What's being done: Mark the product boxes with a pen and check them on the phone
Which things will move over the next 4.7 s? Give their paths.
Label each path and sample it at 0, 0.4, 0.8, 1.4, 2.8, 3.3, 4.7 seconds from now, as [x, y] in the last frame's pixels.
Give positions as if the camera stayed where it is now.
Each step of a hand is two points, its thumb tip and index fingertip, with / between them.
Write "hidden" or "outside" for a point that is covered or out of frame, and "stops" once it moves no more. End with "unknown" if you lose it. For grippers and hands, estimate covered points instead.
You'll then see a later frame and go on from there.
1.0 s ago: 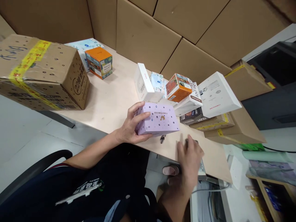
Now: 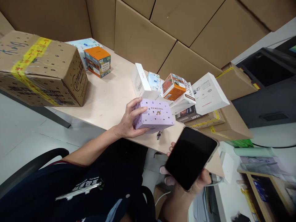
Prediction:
purple patterned box: [154, 115] [152, 111] [148, 111] [147, 110] [153, 113] [153, 114] [135, 70]
smartphone in clear case: [191, 158] [165, 154] [163, 141] [161, 139] [194, 156] [189, 151] [190, 159]
left hand: [148, 130]/[146, 109] [148, 130]/[146, 109] [147, 132]/[146, 109] [147, 134]/[146, 109] [148, 130]/[147, 110] [147, 130]/[147, 110] [136, 78]/[126, 55]
right hand: [202, 166]/[177, 142] [183, 142]/[150, 142] [178, 132]/[149, 130] [176, 130]/[152, 127] [202, 159]/[188, 143] [183, 152]/[194, 149] [155, 139]/[154, 133]

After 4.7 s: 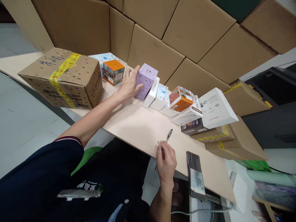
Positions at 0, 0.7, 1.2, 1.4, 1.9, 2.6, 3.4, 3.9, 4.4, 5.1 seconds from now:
small orange box: [113, 72] [124, 74] [151, 120] [154, 123] [152, 120] [151, 119] [162, 124] [160, 124] stops
left hand: [146, 87]/[139, 67] [136, 77]/[123, 71] [149, 124]/[152, 109] [146, 134]/[153, 110] [144, 131]/[150, 109] [144, 132]/[145, 104] [153, 140]/[161, 115] [151, 141]/[160, 115] [154, 122]/[152, 116] [149, 136]/[154, 116]
right hand: [160, 148]/[159, 142] [160, 148]/[159, 143] [162, 147]/[162, 142] [162, 144]/[163, 138] [159, 141]/[165, 134] [157, 140]/[166, 132] [165, 133]/[165, 124] [171, 129]/[151, 127] [147, 138]/[172, 126] [169, 135]/[171, 127]

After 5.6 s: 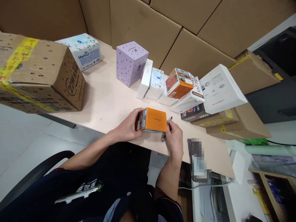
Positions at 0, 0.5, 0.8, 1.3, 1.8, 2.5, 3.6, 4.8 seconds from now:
black pen: [167, 128] [202, 131] [182, 122] [178, 121] [197, 136] [167, 133] stops
smartphone in clear case: [198, 160] [198, 160] [198, 160] [198, 160] [198, 160] [198, 160] [191, 160] [158, 148]
left hand: [142, 132]/[146, 111] [144, 135]/[149, 110] [143, 133]/[153, 118] stops
right hand: [167, 125]/[164, 122] [196, 122]/[188, 120] [169, 113]/[163, 116] [164, 115]/[160, 116] [190, 125]/[188, 120] [173, 133]/[172, 124] [202, 165]/[182, 140] [173, 135]/[148, 127]

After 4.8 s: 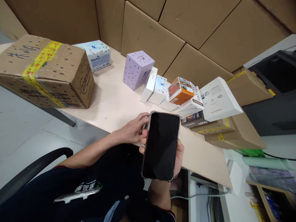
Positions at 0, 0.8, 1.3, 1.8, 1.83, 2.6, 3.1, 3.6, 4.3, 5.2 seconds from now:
small orange box: hidden [158, 125] [158, 126] [135, 104] [133, 101] [135, 90] stops
blue and white tissue pack: [96, 55] [96, 55] [96, 55] [96, 55] [96, 55] [96, 55] [96, 55] [106, 60] [155, 130] [151, 122]
smartphone in clear case: [161, 146] [185, 152] [191, 153] [191, 151] [190, 151] [195, 159] stops
cardboard box with yellow tape: [49, 73] [49, 73] [49, 73] [49, 73] [49, 73] [42, 70] [57, 66] stops

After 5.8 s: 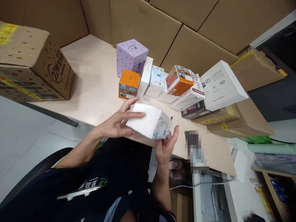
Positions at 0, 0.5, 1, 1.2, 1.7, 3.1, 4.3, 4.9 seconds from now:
blue and white tissue pack: [149, 121] [147, 120] [151, 123] [150, 120] [142, 111] [153, 120] [153, 120] [152, 115]
black pen: [171, 119] [171, 119] [171, 119] [171, 119] [172, 121] [184, 151] hidden [171, 129]
left hand: [137, 132]/[146, 117] [144, 134]/[140, 97] [143, 131]/[151, 105] [138, 130]/[142, 99] [138, 128]/[130, 86] [151, 133]/[154, 106] [151, 133]/[153, 105] [150, 130]/[141, 95]
right hand: [156, 137]/[177, 126] [151, 138]/[173, 127] [156, 136]/[177, 121] [170, 133]/[175, 122] [170, 131]/[167, 124] [166, 134]/[165, 128] unknown

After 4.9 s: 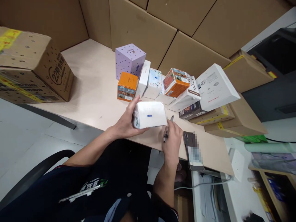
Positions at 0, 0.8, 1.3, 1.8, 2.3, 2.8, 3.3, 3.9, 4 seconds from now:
blue and white tissue pack: [149, 115] [148, 111] [148, 111] [147, 111] [147, 110] [139, 112] [140, 112] [149, 112] [149, 112]
black pen: [168, 129] [159, 130] stops
smartphone in clear case: [193, 150] [191, 145] [189, 145] [186, 162] [154, 163] [151, 145] [150, 146] [188, 151] [191, 145]
right hand: [168, 130]/[166, 120] [182, 144]/[198, 141] [182, 144]/[195, 140] [203, 155]/[177, 141] [174, 143]/[138, 146] [173, 129]/[141, 127] [174, 131]/[139, 128] [189, 147]/[189, 136] [188, 147]/[191, 137]

